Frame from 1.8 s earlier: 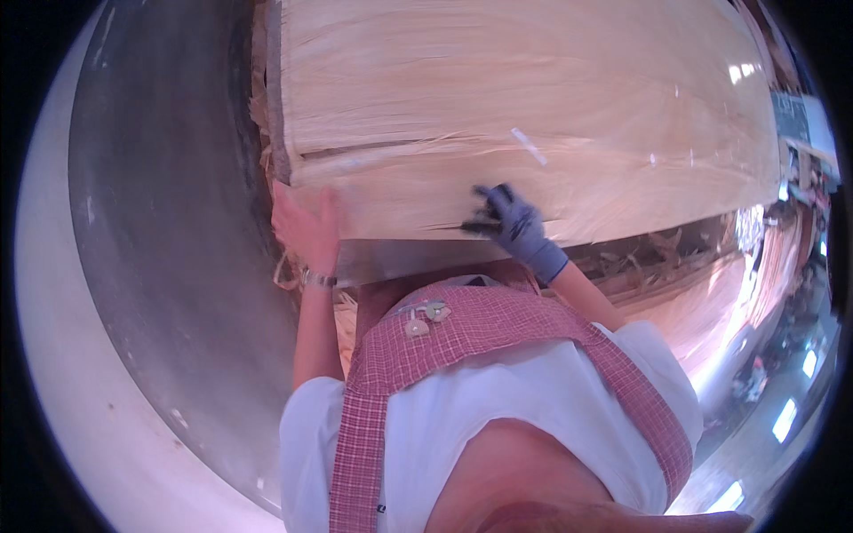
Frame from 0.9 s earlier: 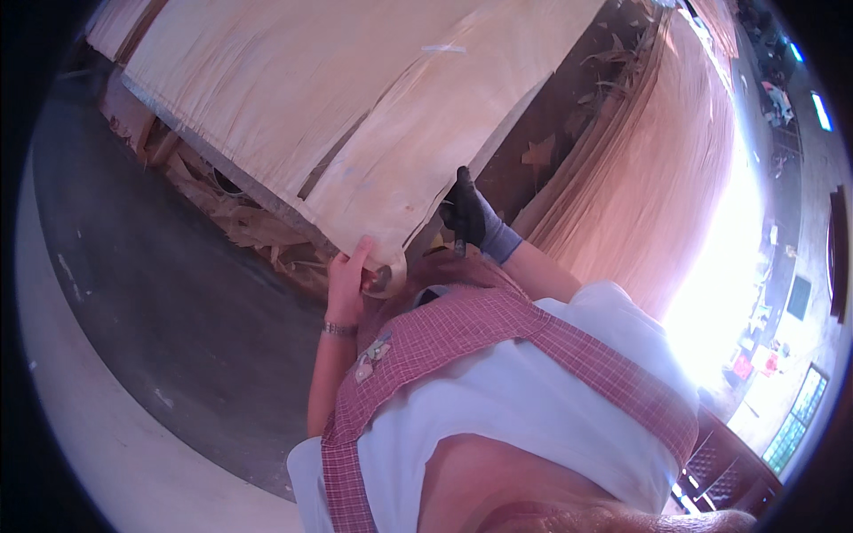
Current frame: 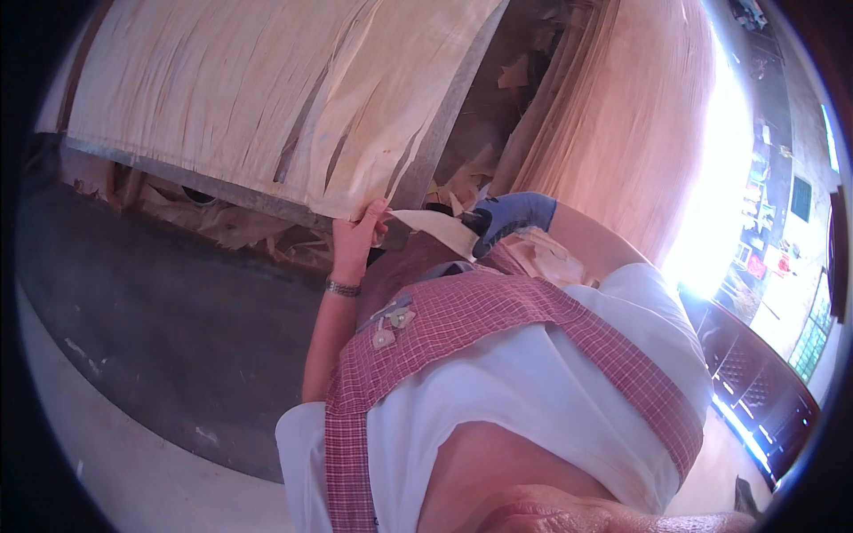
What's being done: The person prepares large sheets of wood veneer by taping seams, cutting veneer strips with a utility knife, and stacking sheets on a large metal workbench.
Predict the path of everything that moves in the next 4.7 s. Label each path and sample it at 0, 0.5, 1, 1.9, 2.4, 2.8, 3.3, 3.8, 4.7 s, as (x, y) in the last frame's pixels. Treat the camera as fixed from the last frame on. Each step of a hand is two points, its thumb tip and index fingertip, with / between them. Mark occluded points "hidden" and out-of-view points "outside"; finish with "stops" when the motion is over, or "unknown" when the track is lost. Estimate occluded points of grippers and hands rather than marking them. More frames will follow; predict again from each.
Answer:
large pale wood veneer sheet: (280, 87) (272, 78) (284, 50) (287, 30) stops
utility knife: (478, 194) (524, 172) (510, 69) (426, 13) (132, 185) hidden hidden (61, 371) (150, 254)
white perforated tape strip: hidden hidden hidden hidden hidden hidden (84, 431) (75, 412) (146, 258)
left hand: (381, 202)/(383, 202) (373, 219)/(376, 230) (373, 214)/(375, 226) (185, 308)/(196, 316) unknown
right hand: (478, 254)/(457, 239) (543, 102)/(496, 114) (509, 31)/(489, 40) outside (130, 188)/(126, 186) unknown

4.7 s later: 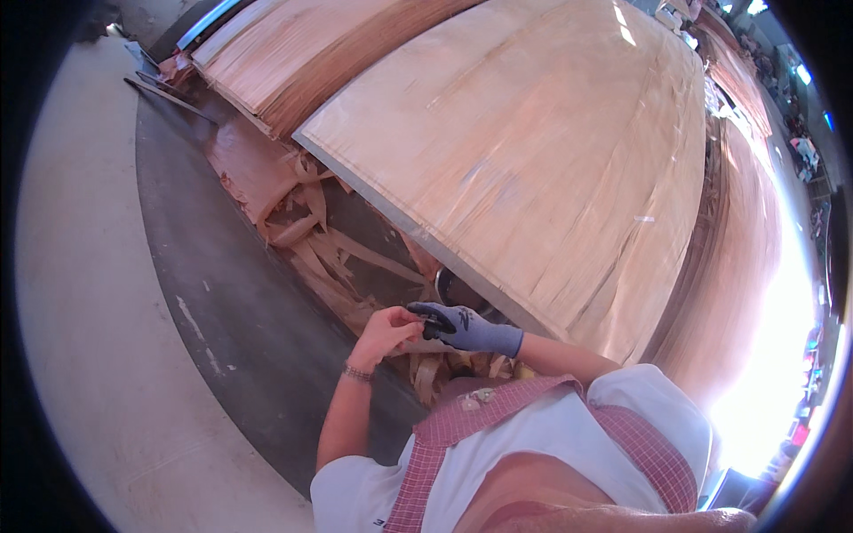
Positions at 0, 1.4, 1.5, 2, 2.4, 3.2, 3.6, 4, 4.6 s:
utility knife: (433, 324) (471, 321) (469, 326) (586, 374) (659, 338) (573, 287) (600, 221) (618, 180) (684, 205)
white perforated tape strip: (421, 324) (289, 299) (263, 279) (529, 353) (642, 352) (563, 290) (607, 291) (631, 269) (640, 261)
left hand: (420, 324)/(417, 326) (191, 286)/(183, 290) (209, 276)/(203, 278) (469, 325)/(462, 312) (599, 348)/(595, 343) (546, 297)/(542, 280) (575, 244)/(572, 224) (581, 226)/(580, 209) (602, 178)/(600, 163)
right hand: (428, 331)/(415, 305) (470, 325)/(470, 308) (467, 334)/(466, 316) (584, 379)/(573, 378) (657, 339)/(654, 326) (575, 287)/(577, 287) (592, 226)/(591, 236) (609, 184)/(610, 185) (686, 208)/(680, 205)

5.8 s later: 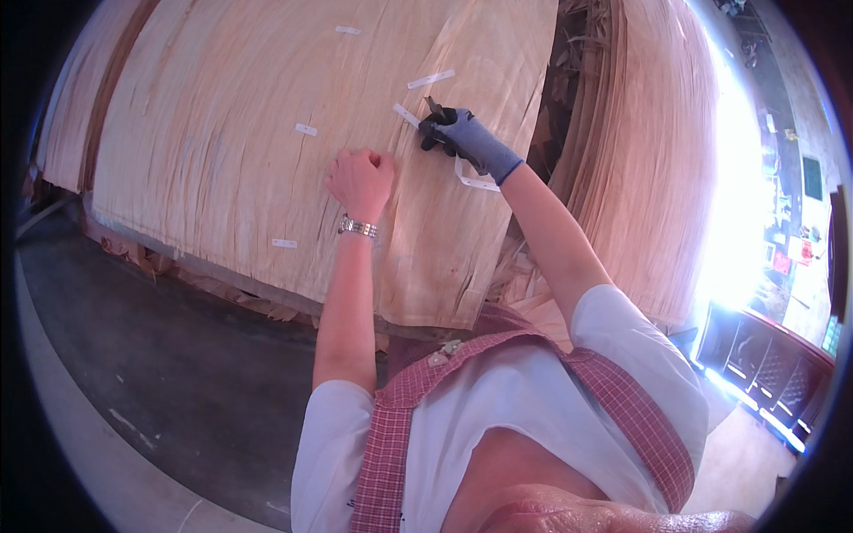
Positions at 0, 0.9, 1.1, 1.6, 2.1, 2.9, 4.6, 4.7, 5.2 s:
utility knife: (437, 112) (437, 107) (444, 117) (486, 169) (409, 169) (411, 171) (363, 249) (373, 252) (455, 206)
white perforated tape strip: (462, 175) (465, 172) (495, 180) (453, 192) (445, 221) (442, 226) (367, 259) (382, 261) (486, 271)
left hand: (383, 160)/(376, 165) (409, 150)/(412, 123) (408, 153)/(411, 128) (434, 260)/(393, 222) (407, 242)/(379, 212) (380, 209)/(381, 189) (382, 283)/(358, 258) (383, 283)/(358, 259) (396, 274)/(359, 257)
right hand: (425, 124)/(424, 131) (423, 122)/(426, 130) (435, 135)/(442, 142) (474, 191)/(471, 193) (398, 187)/(399, 191) (396, 191)/(403, 194) (383, 252)/(381, 243) (392, 247)/(388, 240) (436, 233)/(435, 231)

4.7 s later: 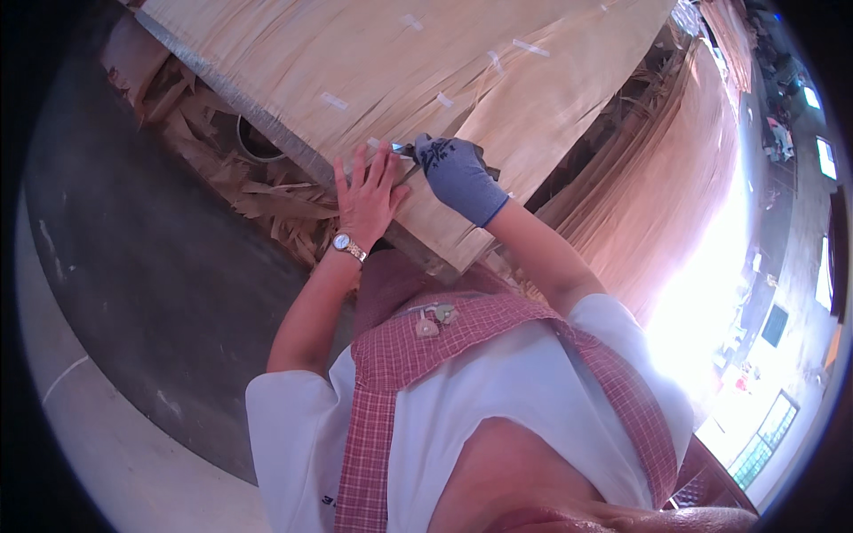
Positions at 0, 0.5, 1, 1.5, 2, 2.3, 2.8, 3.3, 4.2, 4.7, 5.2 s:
utility knife: (411, 152) (529, 133) (465, 139) (463, 138) (463, 137) (461, 140) (540, 118) (433, 164) (432, 162) (435, 172) (591, 196)
white perforated tape strip: (420, 161) (526, 202) (467, 203) (466, 202) (464, 202) (465, 204) (515, 144) (443, 221) (438, 221) (432, 197) (571, 189)
left hand: (403, 187)/(395, 151) (427, 179)/(403, 144) (432, 166)/(413, 148) (421, 166)/(406, 162) (431, 167)/(438, 143) (436, 172)/(439, 146) (436, 183)/(430, 145) (416, 215)/(400, 177) (416, 213)/(408, 181) (423, 215)/(405, 176) (458, 218)/(461, 181)
right hand: (431, 157)/(431, 148) (502, 146)/(495, 148) (451, 149)/(449, 154) (451, 148)/(446, 153) (450, 149)/(448, 155) (450, 154)/(452, 161) (518, 135)/(510, 133) (422, 181)/(423, 185) (419, 178)/(422, 185) (425, 185)/(425, 181) (574, 195)/(561, 194)

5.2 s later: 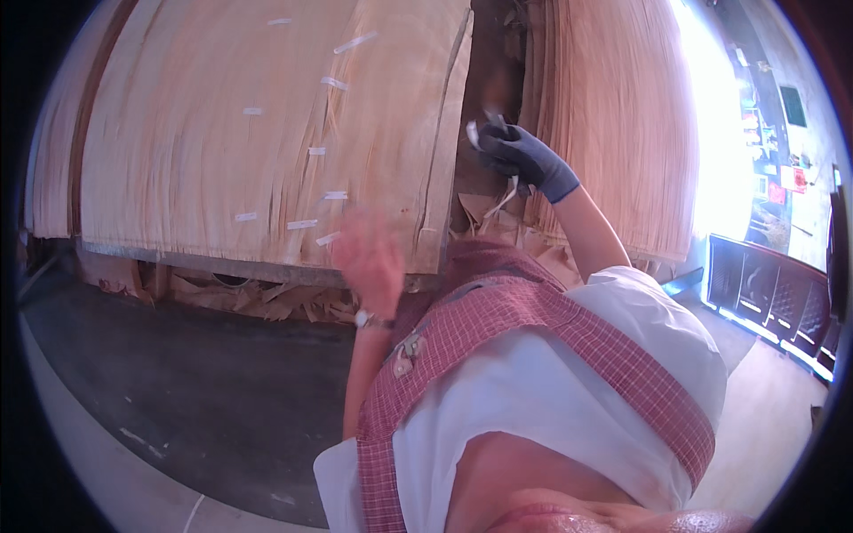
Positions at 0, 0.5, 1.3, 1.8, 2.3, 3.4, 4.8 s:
utility knife: (498, 127) (477, 121) (505, 71) (444, 38) (500, 51) (448, 59) (336, 69)
white perforated tape strip: (475, 136) (460, 147) (494, 83) (438, 49) (474, 50) (430, 72) hidden
left hand: (398, 235)/(374, 207) (463, 182)/(434, 139) (468, 110)/(453, 76) (471, 80)/(450, 52) (462, 67)/(448, 39) (456, 96)/(424, 67) (324, 128)/(324, 144)
right hand: (479, 141)/(471, 147) (464, 133)/(458, 138) (496, 77)/(493, 79) (443, 44)/(453, 41) (488, 53)/(487, 56) (444, 71)/(442, 75) (324, 85)/(328, 88)

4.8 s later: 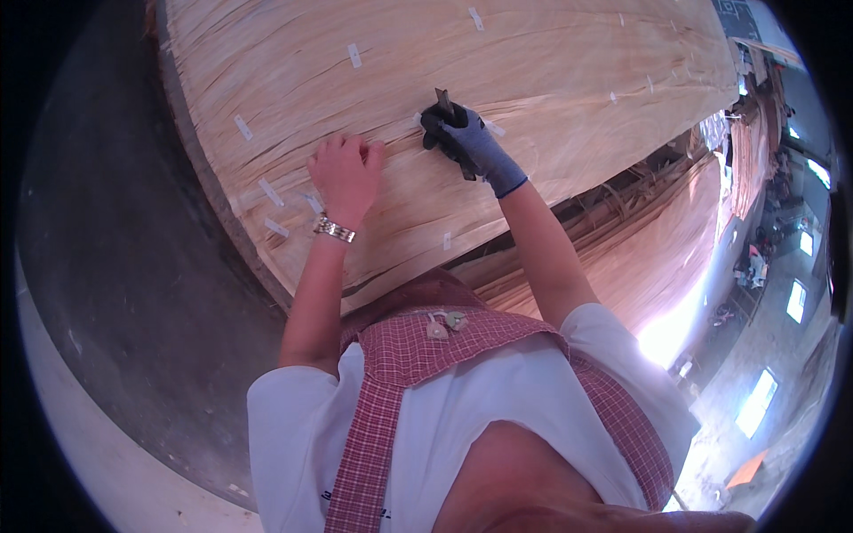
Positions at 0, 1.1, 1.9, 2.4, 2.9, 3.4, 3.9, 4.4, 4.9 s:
large pale wood veneer sheet: (446, 93) (446, 93) (602, 94) (568, 22) outside stops
utility knife: (450, 120) (443, 206) (536, 217) (578, 249) (661, 195) (707, 170) (736, 118) (727, 103) (707, 116)
narrow veneer offcut strip: hidden hidden hidden hidden hidden hidden hidden (727, 105) (702, 107)
left hand: (381, 146)/(365, 154) (348, 199)/(305, 181) (202, 284)/(204, 263) (212, 234)/(197, 231) (488, 76)/(460, 65) (688, 49)/(688, 37) (733, 111)/(740, 103) stops
right hand: (427, 120)/(426, 121) (436, 212)/(440, 180) (517, 225)/(530, 182) (577, 253)/(581, 245) (661, 203)/(661, 197) (708, 168)/(706, 166) (737, 116)/(733, 115) (728, 100)/(726, 98) (707, 111)/(704, 112)

